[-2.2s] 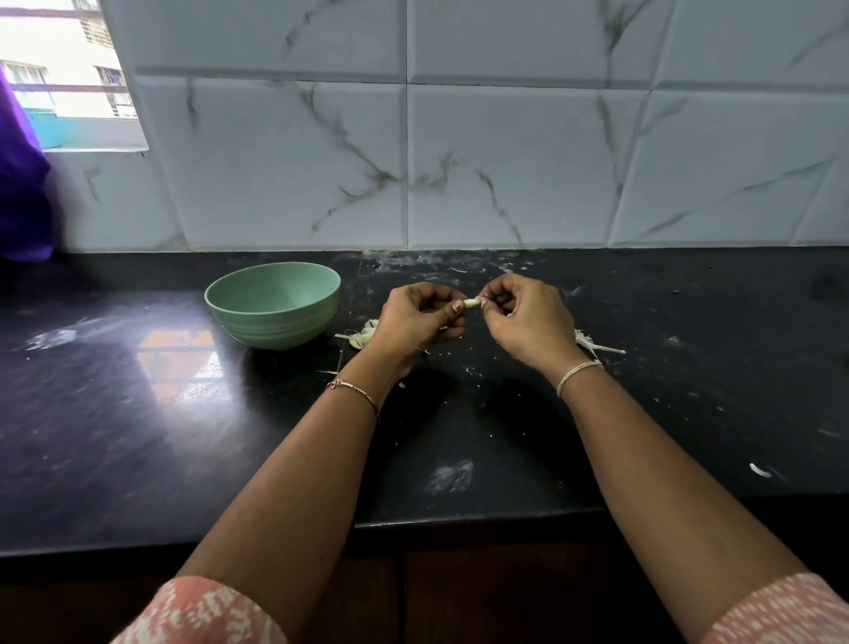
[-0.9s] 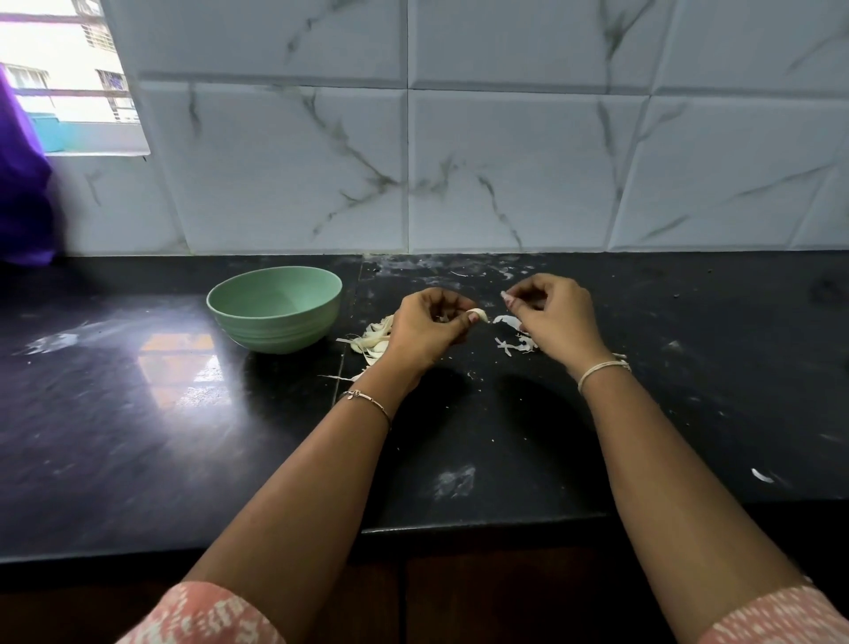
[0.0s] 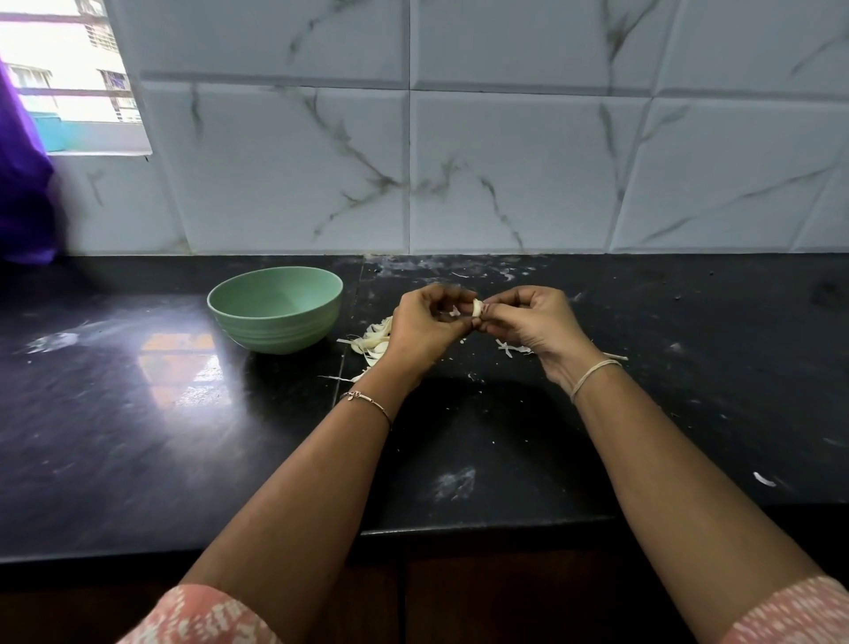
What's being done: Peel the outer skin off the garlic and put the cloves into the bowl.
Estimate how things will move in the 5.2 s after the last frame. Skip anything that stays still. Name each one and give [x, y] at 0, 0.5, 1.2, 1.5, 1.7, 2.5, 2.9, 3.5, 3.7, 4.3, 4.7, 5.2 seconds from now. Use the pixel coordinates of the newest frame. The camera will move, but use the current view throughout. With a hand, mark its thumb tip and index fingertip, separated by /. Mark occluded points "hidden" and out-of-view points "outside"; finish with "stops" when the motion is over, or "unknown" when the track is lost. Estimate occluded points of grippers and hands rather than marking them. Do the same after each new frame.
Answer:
left hand: [477, 326]/[475, 299] [480, 328]/[484, 305] [473, 322]/[478, 298] [472, 322]/[481, 294] [473, 322]/[483, 295] [476, 320]/[477, 298] [476, 321]/[477, 304] [466, 302]/[466, 295] [477, 319]/[473, 297] [482, 323]/[479, 302] [473, 318]/[470, 296] [483, 320]/[479, 296]
right hand: [479, 312]/[482, 310] [525, 317]/[531, 320] [484, 305]/[479, 301] [483, 305]/[479, 301] [483, 306]/[478, 301] [480, 302]/[481, 299] [483, 306]/[478, 303] [536, 328]/[530, 322] [490, 308]/[489, 294] [483, 305]/[481, 303] [500, 311]/[496, 311] [483, 316]/[480, 302]

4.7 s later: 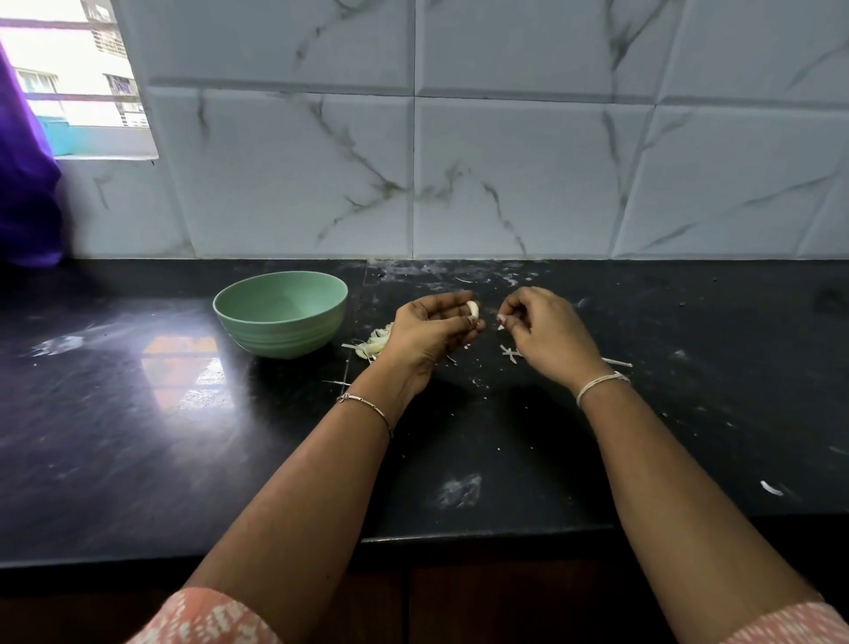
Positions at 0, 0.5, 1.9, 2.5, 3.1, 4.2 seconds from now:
small garlic clove: [474, 309] [478, 312] [477, 312] [481, 313] hidden [499, 309]
left hand: [477, 324]/[475, 302] [488, 326]/[484, 301] [485, 325]/[473, 306] [486, 318]/[479, 308] [484, 347]/[493, 335] [492, 308]/[501, 298]
right hand: [504, 317]/[500, 317] [488, 321]/[485, 308] [480, 310]/[482, 313] [490, 303]/[487, 306] [560, 322]/[542, 319] [532, 287]/[544, 318]

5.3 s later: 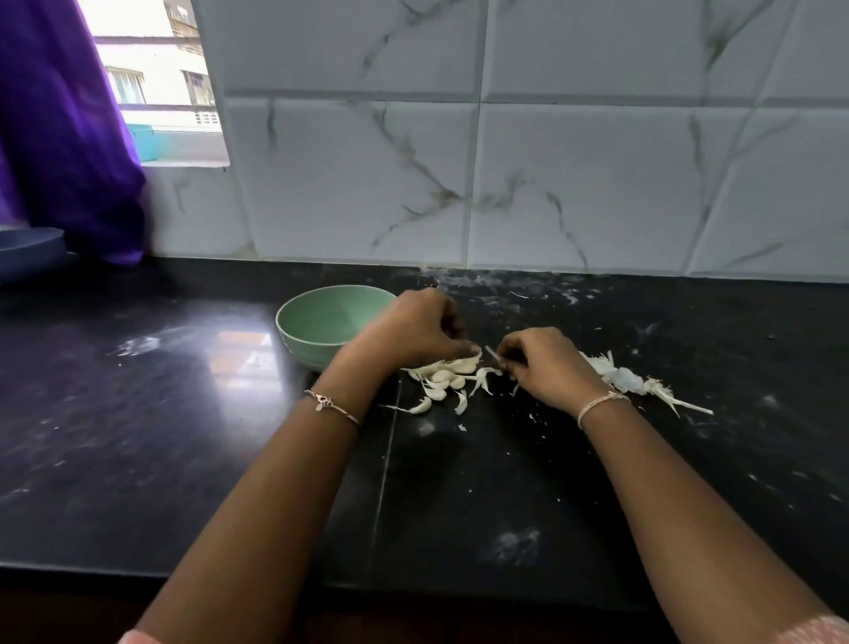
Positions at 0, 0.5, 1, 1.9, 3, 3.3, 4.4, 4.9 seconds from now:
slender garlic clove: [496, 356] [520, 330] [523, 355] [556, 353] [534, 339] [534, 347] [546, 347] [547, 336]
left hand: [474, 350]/[457, 342] [517, 349]/[513, 348] [514, 336]/[510, 347] [503, 330]/[498, 334] [534, 339]/[529, 338] [533, 343]/[536, 338] [545, 331]/[552, 327] [535, 334]/[544, 328]
right hand: [505, 360]/[494, 355] [522, 356]/[522, 334] [523, 351]/[518, 342] [556, 362]/[552, 353] [539, 338]/[541, 345] [531, 338]/[537, 335] [567, 336]/[564, 344] [584, 330]/[576, 329]

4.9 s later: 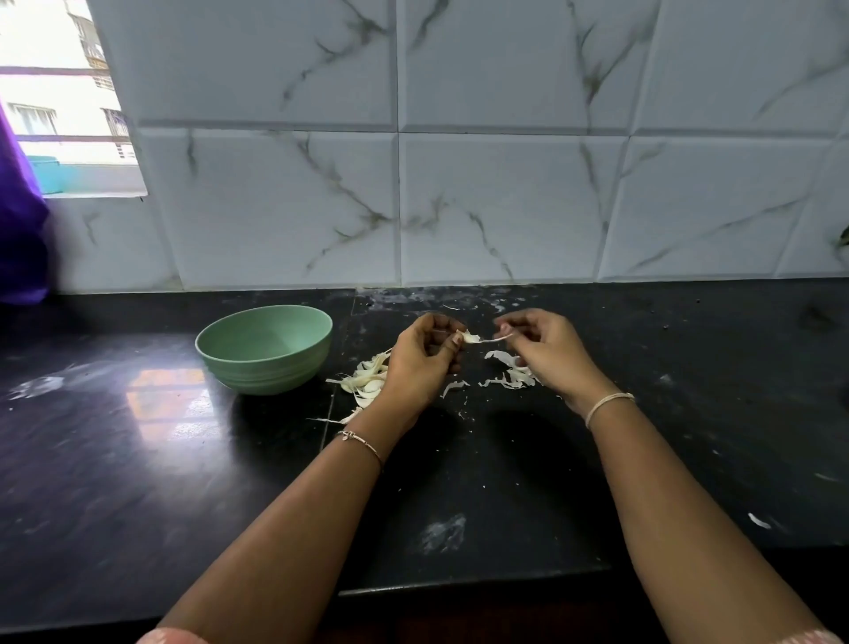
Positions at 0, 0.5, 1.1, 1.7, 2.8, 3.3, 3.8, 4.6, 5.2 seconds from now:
left hand: [458, 337]/[465, 329] [475, 337]/[475, 331] [461, 339]/[463, 335] [472, 344]/[472, 336] [472, 347]/[471, 343] [474, 346]/[474, 341] [470, 343]/[468, 337] [474, 342]/[475, 336] [458, 336]/[462, 329]
right hand: [502, 329]/[495, 329] [485, 337]/[473, 339] [476, 339]/[467, 343] [477, 339]/[468, 336] [476, 351]/[478, 345] [477, 348]/[486, 348] [474, 343]/[477, 343] [516, 329]/[501, 323] [473, 340]/[471, 346]

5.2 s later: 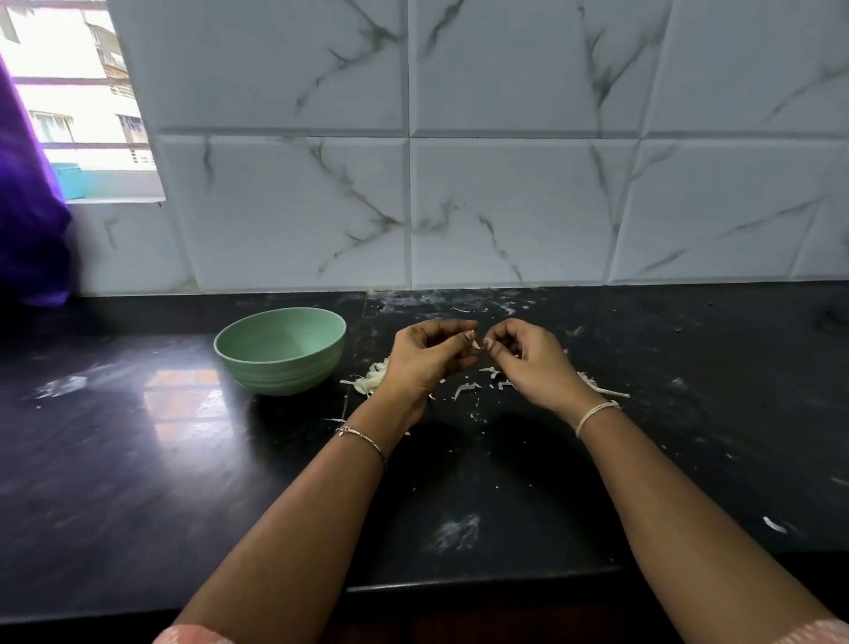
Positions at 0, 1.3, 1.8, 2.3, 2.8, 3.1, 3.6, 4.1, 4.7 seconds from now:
garlic clove with long thin tail: hidden hidden [442, 350] [471, 377] [472, 384] [473, 330] [474, 397] [486, 343] [507, 333]
left hand: [471, 339]/[475, 332] [361, 412]/[356, 403] [441, 364]/[437, 363] [444, 380]/[441, 372] [431, 357]/[430, 354] [430, 355]/[430, 351] [435, 358]/[435, 354] [482, 351]/[481, 343] [506, 338]/[503, 332]
right hand: [486, 342]/[484, 348] [461, 376]/[459, 376] [446, 358]/[440, 360] [469, 379]/[464, 372] [475, 385]/[477, 386] [476, 334]/[481, 332] [471, 395]/[480, 398] [480, 330]/[484, 349] [505, 328]/[506, 336]

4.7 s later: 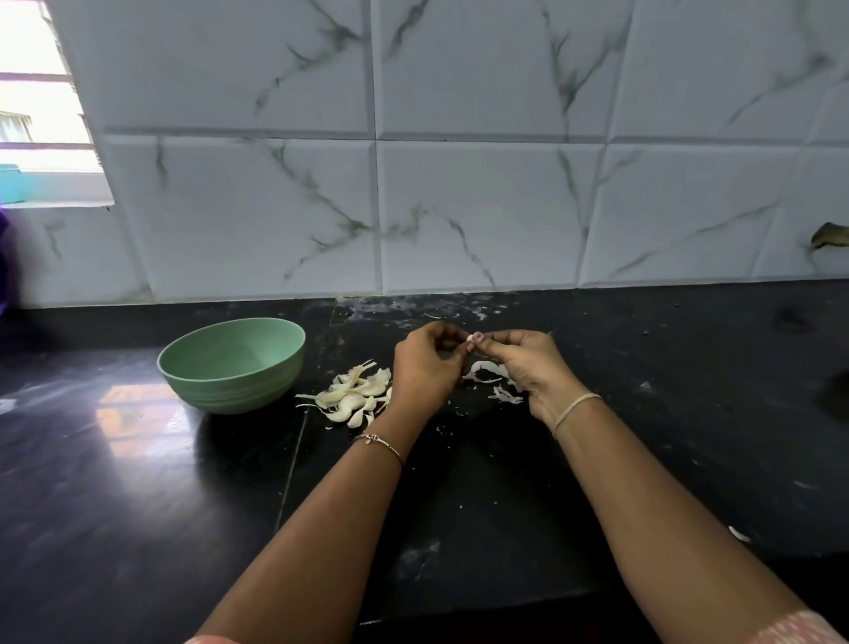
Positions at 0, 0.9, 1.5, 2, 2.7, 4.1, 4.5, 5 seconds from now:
right hand: [471, 335]/[472, 344] [509, 356]/[505, 359] [469, 342]/[472, 342] [471, 342]/[474, 344] [468, 340]/[474, 341] [477, 339]/[478, 327] [469, 341]/[471, 331] [467, 345]/[469, 332]

